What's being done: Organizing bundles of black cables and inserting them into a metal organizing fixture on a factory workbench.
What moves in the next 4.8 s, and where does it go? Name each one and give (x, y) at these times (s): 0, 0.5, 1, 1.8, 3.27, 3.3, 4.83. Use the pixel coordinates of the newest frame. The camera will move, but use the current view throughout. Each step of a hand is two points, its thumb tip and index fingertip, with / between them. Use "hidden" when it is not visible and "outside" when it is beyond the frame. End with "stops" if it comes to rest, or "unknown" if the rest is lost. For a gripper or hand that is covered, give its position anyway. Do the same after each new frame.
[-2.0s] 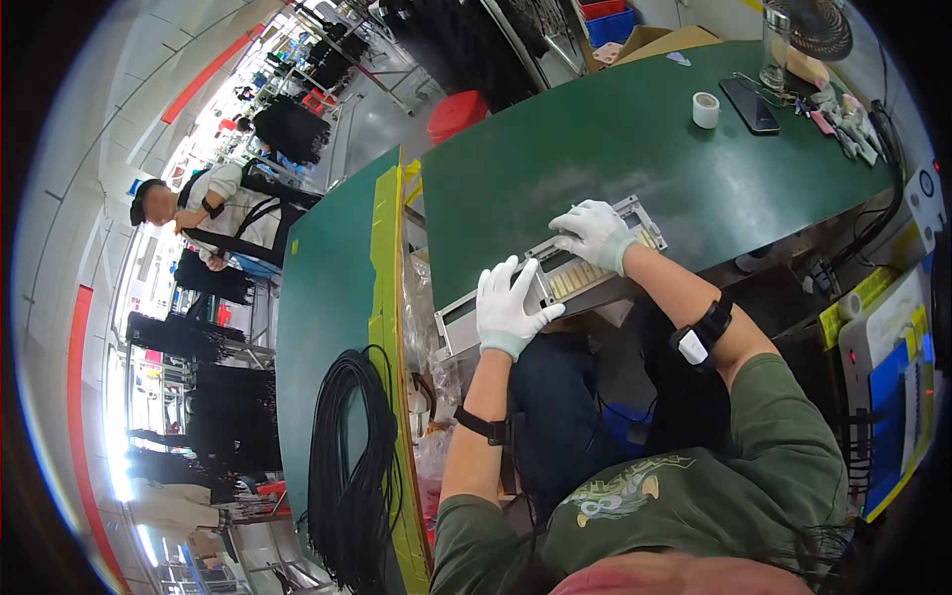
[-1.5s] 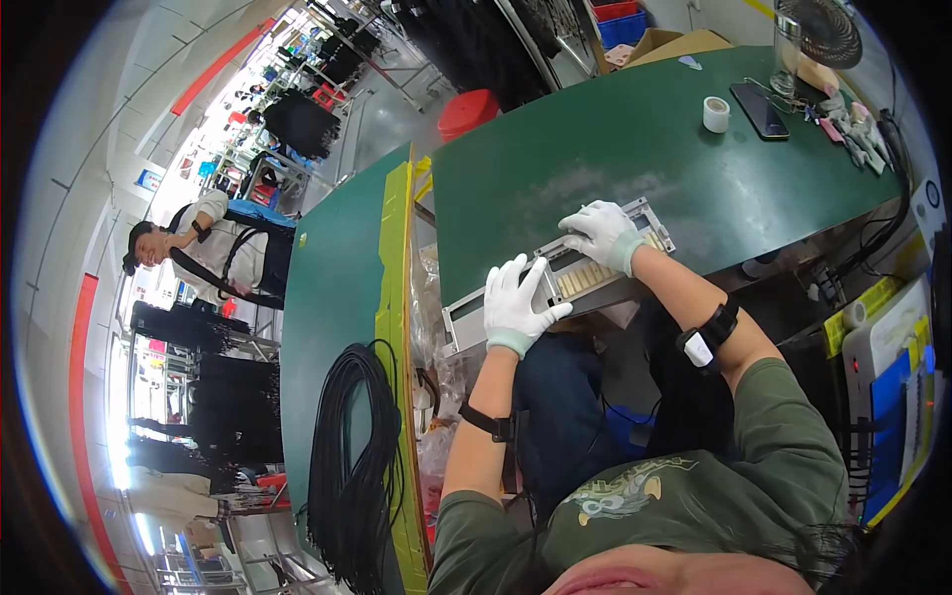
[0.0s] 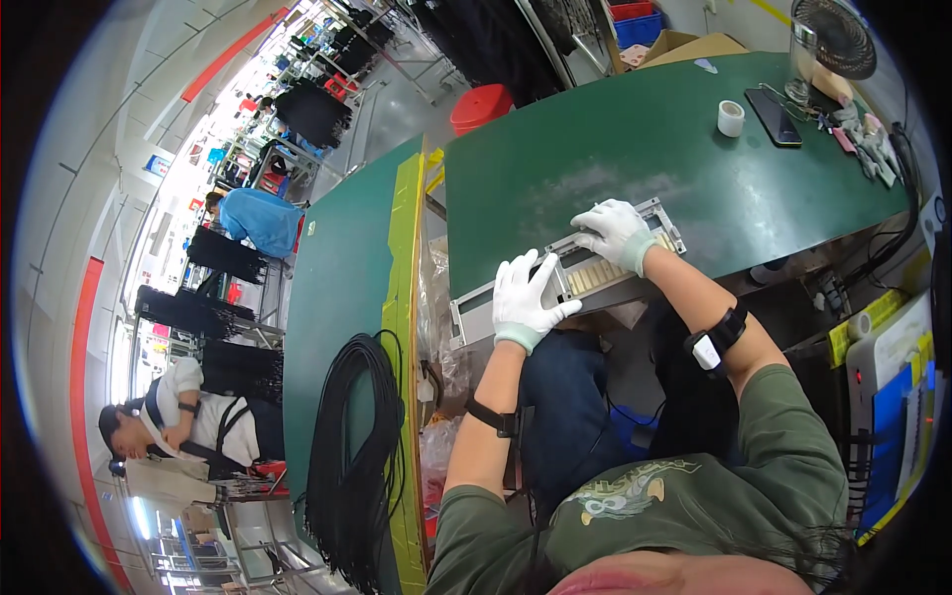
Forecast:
metal cable organizing fixture: (567, 277) (567, 277) (567, 277) (566, 278) (541, 280) stops
white work glove with green cuff: hidden hidden hidden hidden (574, 311) (572, 313) (616, 212)

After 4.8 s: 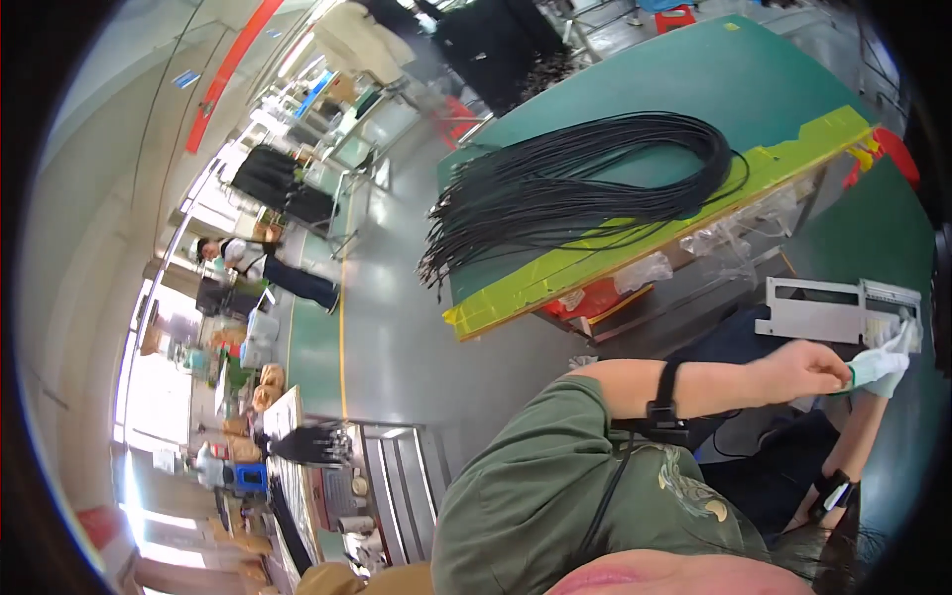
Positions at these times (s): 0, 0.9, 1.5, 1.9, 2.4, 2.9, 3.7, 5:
white work glove with green cuff: (884, 361) (846, 375) (857, 358) (841, 349) (846, 350) (843, 355) (827, 390) (834, 415)
left hand: (835, 387)/(846, 379) (675, 536)/(708, 540) (331, 525)/(380, 521) (364, 578)/(405, 554) outside/(469, 587) (408, 557)/(455, 550) (628, 543)/(661, 527) (624, 545)/(662, 538)
right hand: (898, 324)/(895, 306) (896, 323)/(885, 310) (873, 300)/(886, 273) (872, 277)/(861, 264) (864, 269)/(855, 272) (859, 283)/(848, 283) (857, 316)/(838, 310) (867, 343)/(848, 340)

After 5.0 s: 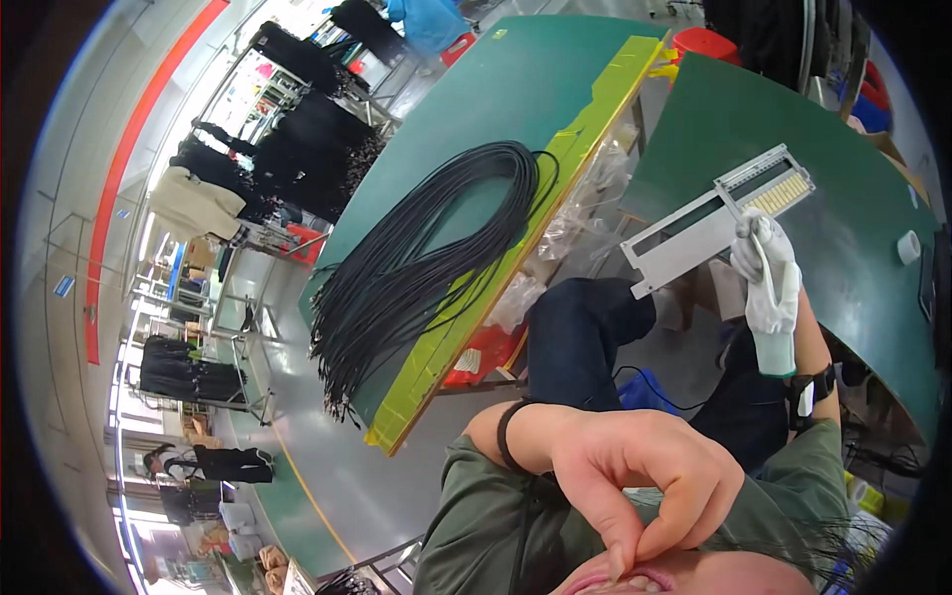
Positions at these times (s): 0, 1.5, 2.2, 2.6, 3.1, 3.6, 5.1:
white work glove with green cuff: (772, 302) (767, 286) (767, 275) (770, 276) (756, 301) (735, 372) (785, 423)
left hand: (587, 585)/(633, 553) (526, 591)/(561, 570) (295, 586)/outside (417, 567)/(488, 592) (439, 569)/(513, 578) (556, 395)/(607, 415) (805, 355)/(818, 369)
right hand: (764, 221)/(743, 231) (755, 201)/(738, 215) (753, 199)/(741, 213) (753, 200)/(740, 215) (724, 237)/(714, 221) (735, 293)/(714, 291) (838, 388)/(835, 372)

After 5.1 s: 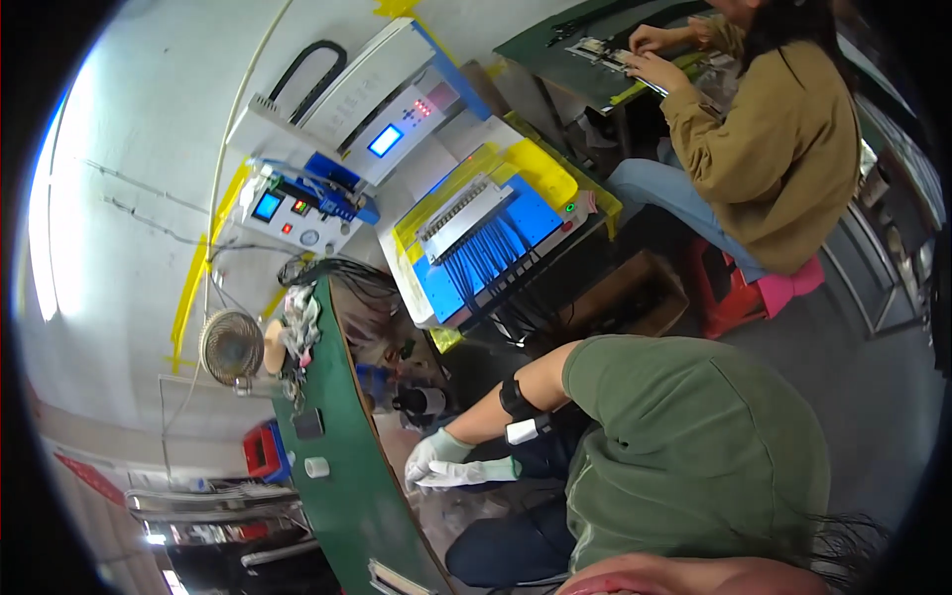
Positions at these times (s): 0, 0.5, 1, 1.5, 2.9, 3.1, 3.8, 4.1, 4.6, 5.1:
white work glove with green cuff: (467, 473) (468, 480) (477, 475) (438, 536) outside outside outside outside (423, 587) (419, 594)
left hand: (416, 579)/(413, 552) outside/(441, 556) outside outside outside outside (478, 594)/(466, 594) outside (466, 590)/(467, 586) outside/(401, 592)
right hand: (409, 482)/(409, 490) (411, 493)/(412, 501) (418, 493)/(425, 503) (391, 562)/(404, 565) outside outside outside outside outside (455, 591)/(452, 594)

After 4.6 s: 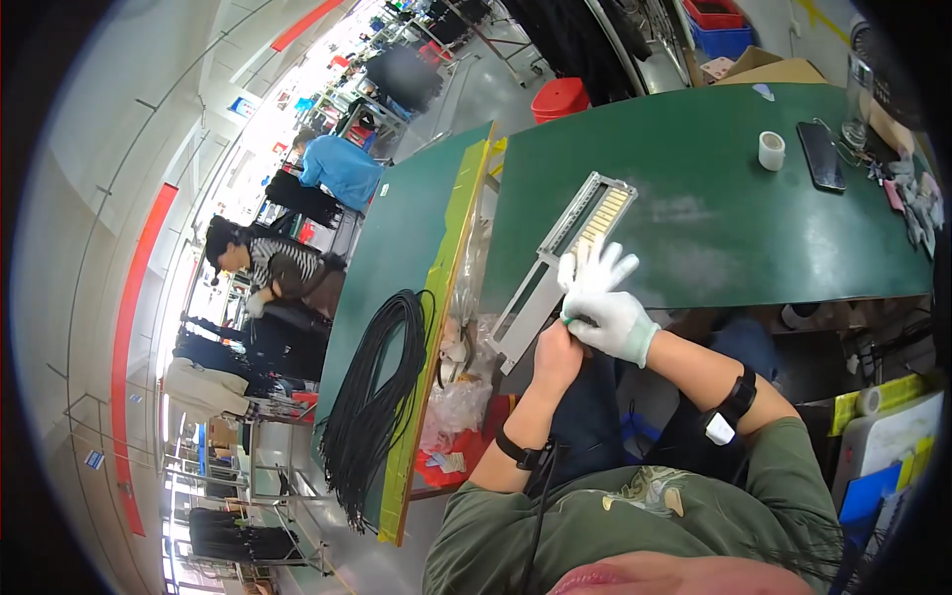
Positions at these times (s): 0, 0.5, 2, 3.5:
white work glove with green cuff: (593, 277) (584, 286) (578, 289) (556, 314)
left hand: (577, 324)/(582, 322) (572, 279)/(591, 253) (557, 262)/(578, 235) (597, 295)/(585, 266)
right hand: (576, 320)/(575, 313) (581, 338)/(576, 331) (587, 363)/(581, 357) (584, 273)/(582, 267)

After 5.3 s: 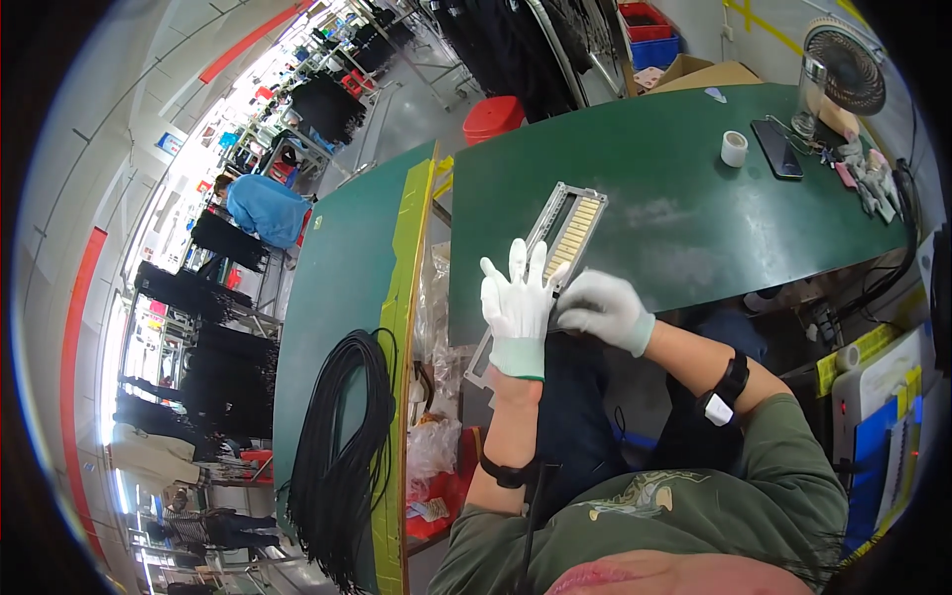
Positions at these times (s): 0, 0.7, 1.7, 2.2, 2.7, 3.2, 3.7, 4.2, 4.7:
white work glove with green cuff: (518, 309) (525, 307) (522, 307) (522, 314) (516, 321) (504, 329) (501, 313) (500, 316) (519, 322)
left hand: (477, 278)/(488, 244) (520, 285)/(503, 247) (554, 275)/(527, 250) (550, 282)/(538, 258) (511, 295)/(510, 272) (480, 300)/(471, 271) (506, 272)/(494, 256) (519, 284)/(506, 261) (538, 287)/(528, 256)
right hand: (567, 308)/(568, 289) (555, 374)/(553, 349) (556, 368)/(552, 357) (556, 381)/(551, 372) (559, 379)/(554, 372) (553, 392)/(550, 387) (536, 346)/(532, 335) (525, 353)/(525, 340) (531, 389)/(523, 373)

